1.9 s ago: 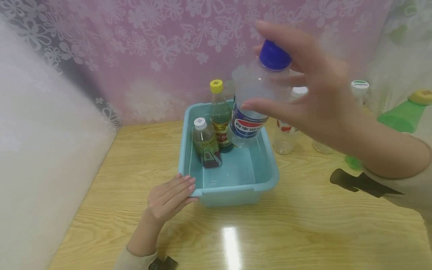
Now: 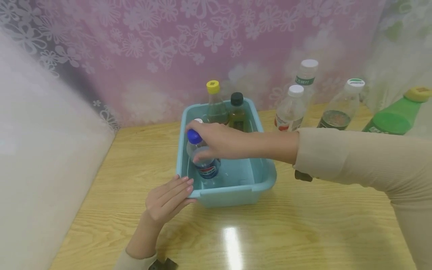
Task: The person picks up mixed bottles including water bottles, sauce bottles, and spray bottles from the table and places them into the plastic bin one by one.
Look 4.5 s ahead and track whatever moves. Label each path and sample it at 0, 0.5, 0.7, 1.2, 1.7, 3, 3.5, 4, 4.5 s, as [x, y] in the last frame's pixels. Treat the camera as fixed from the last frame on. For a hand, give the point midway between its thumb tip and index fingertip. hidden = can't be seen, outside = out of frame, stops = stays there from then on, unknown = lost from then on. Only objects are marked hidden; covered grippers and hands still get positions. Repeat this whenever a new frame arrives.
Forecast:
right hand: [194, 146] [191, 147] [193, 144] [204, 134] [227, 121] [277, 92] [283, 95] [288, 96] [289, 101]

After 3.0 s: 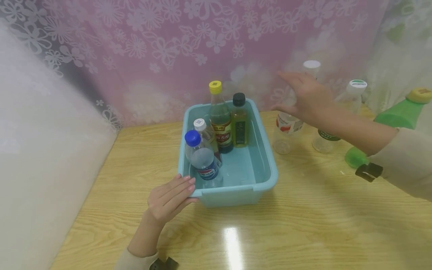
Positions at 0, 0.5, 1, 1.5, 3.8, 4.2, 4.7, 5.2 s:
clear water bottle with red label: [288, 123] [288, 123] [289, 122] [289, 123] hidden hidden hidden [251, 142]
right hand: [278, 93] [285, 95] [290, 97] [290, 101] unknown

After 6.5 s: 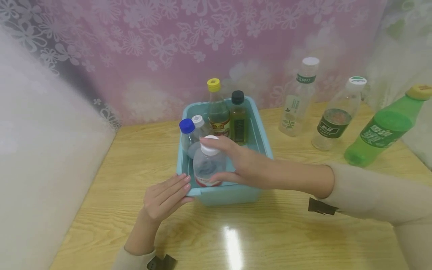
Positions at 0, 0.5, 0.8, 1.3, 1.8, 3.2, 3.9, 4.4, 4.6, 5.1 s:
clear water bottle with red label: [209, 165] [203, 167] [202, 170] stops
right hand: [212, 163] [205, 166] [203, 169] [198, 174] [204, 169] [254, 138] [303, 109] [342, 95] [363, 86] [401, 83]

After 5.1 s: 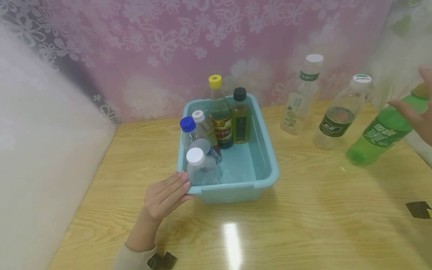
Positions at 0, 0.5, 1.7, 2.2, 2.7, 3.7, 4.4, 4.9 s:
green Sprite bottle with yellow cap: [387, 127] [387, 128] [372, 137] [350, 136] [324, 135] [306, 110] [304, 86] [285, 88]
right hand: [408, 82] [409, 87] [383, 111] [355, 112] [330, 115] [316, 90] [323, 71] [302, 74]

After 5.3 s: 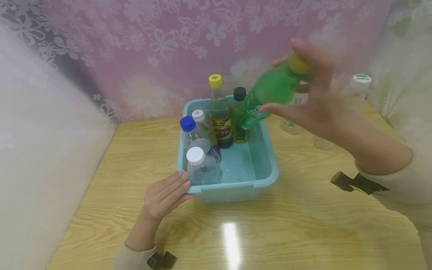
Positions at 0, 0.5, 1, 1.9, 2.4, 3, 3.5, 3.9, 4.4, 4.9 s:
green Sprite bottle with yellow cap: [269, 93] [254, 99] [245, 111] [240, 128] [240, 126] [241, 125] stops
right hand: [281, 83] [258, 82] [243, 92] [235, 112] [234, 109] [238, 105] [239, 101] [244, 100] [254, 97] [270, 99]

